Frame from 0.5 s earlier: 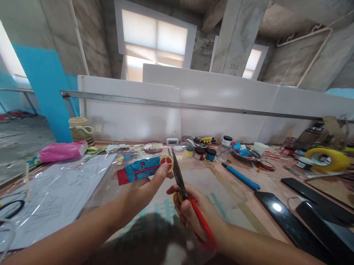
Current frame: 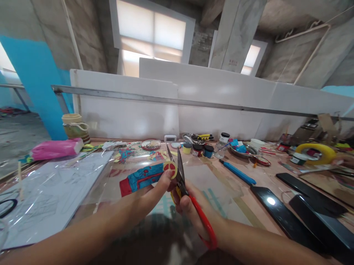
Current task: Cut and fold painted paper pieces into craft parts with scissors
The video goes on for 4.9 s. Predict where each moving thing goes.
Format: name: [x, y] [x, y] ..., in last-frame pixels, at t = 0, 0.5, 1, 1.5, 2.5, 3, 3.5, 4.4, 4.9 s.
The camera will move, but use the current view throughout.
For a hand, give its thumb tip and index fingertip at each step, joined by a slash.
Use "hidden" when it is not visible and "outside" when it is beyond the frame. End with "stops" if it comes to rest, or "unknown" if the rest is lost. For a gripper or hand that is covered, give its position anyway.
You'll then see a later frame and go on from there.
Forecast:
red-handled scissors: [183, 189] [183, 188] [183, 188] [183, 188] [181, 189] [181, 190] [180, 190] [180, 191] [179, 196]
blue, red and yellow painted paper piece: [148, 177] [148, 176] [147, 172] [145, 166] [153, 163] [151, 163] [150, 161] [157, 154] [156, 158]
left hand: [170, 172]/[177, 171] [169, 173]/[171, 174] [168, 169]/[170, 173] [164, 173]/[163, 177] [167, 167]/[161, 179] [168, 167]/[161, 181] [165, 167]/[157, 182] [167, 162]/[164, 174] [160, 168]/[156, 175]
right hand: [184, 200]/[167, 190] [181, 197]/[170, 194] [179, 196]/[172, 196] [177, 196]/[172, 195] [179, 198]/[168, 193] [177, 198]/[169, 195] [173, 198]/[170, 197] [175, 200]/[166, 192] [174, 208]/[167, 200]

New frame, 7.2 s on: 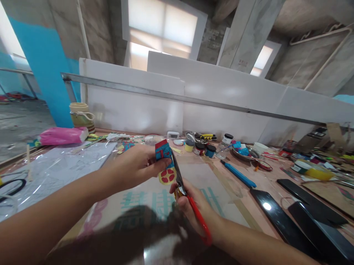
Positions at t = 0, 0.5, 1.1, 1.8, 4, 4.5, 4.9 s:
red-handled scissors: [183, 189] [183, 189] [184, 192] stops
blue, red and yellow painted paper piece: [165, 159] [165, 159] [164, 159] [166, 160] [172, 177] [166, 172] [166, 171]
left hand: [168, 161]/[159, 172] [171, 160]/[161, 173] [170, 163]/[161, 175] [167, 153]/[161, 170] [171, 167]/[161, 181] [173, 163]/[164, 177] [172, 160]/[167, 174]
right hand: [178, 199]/[171, 195] [179, 198]/[173, 196] [177, 201]/[174, 199] [177, 199]/[174, 199] [185, 202]/[168, 193] unknown

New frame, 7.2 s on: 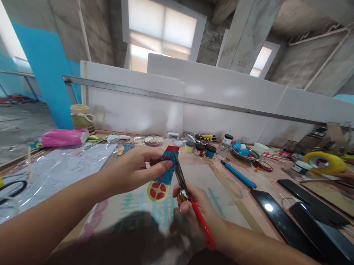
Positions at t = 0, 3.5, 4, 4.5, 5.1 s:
blue, red and yellow painted paper piece: [164, 174] [172, 184] [167, 175] [170, 182] [166, 183]
left hand: [171, 165]/[161, 178] [170, 171]/[158, 184] [173, 159]/[164, 174] [174, 165]/[170, 174] [172, 165]/[168, 174]

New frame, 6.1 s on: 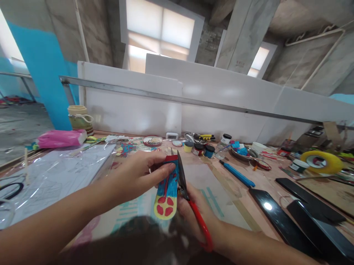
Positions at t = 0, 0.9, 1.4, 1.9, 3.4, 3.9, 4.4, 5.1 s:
blue, red and yellow painted paper piece: [168, 187] [174, 186] [170, 191] [174, 193] [157, 198] [165, 196] [175, 198] [177, 196]
left hand: [174, 165]/[164, 180] [175, 166]/[170, 181] [175, 167]/[166, 183] [177, 169]/[169, 185] [171, 170]/[154, 181] [175, 168]/[161, 185] [177, 170]/[167, 191] [178, 169]/[169, 189]
right hand: [175, 193]/[166, 195] [175, 193]/[164, 192] [174, 198]/[167, 190] [177, 193]/[166, 188] [173, 202]/[170, 202] [175, 200]/[165, 197] [176, 195]/[161, 191] [176, 193]/[162, 192]

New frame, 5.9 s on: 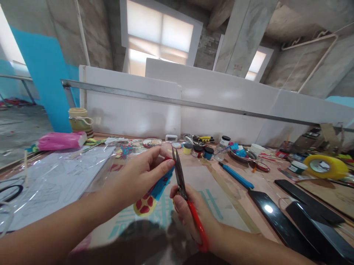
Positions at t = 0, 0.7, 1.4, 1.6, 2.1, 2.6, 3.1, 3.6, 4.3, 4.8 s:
red-handled scissors: hidden [181, 192] [180, 192] [181, 191] [181, 190] [180, 190] [179, 191] [179, 192] [188, 181] [186, 180]
blue, red and yellow painted paper piece: [157, 188] [139, 188] [137, 188] [136, 188] [137, 187] [137, 187] [139, 190] [140, 189] [158, 155] [158, 151]
left hand: [175, 160]/[171, 166] [167, 169]/[166, 179] [165, 170]/[165, 180] [165, 170]/[161, 181] [163, 170]/[161, 181] [160, 168]/[158, 178] [165, 171]/[165, 182] [164, 172]/[164, 183] [154, 158]/[158, 159] unknown

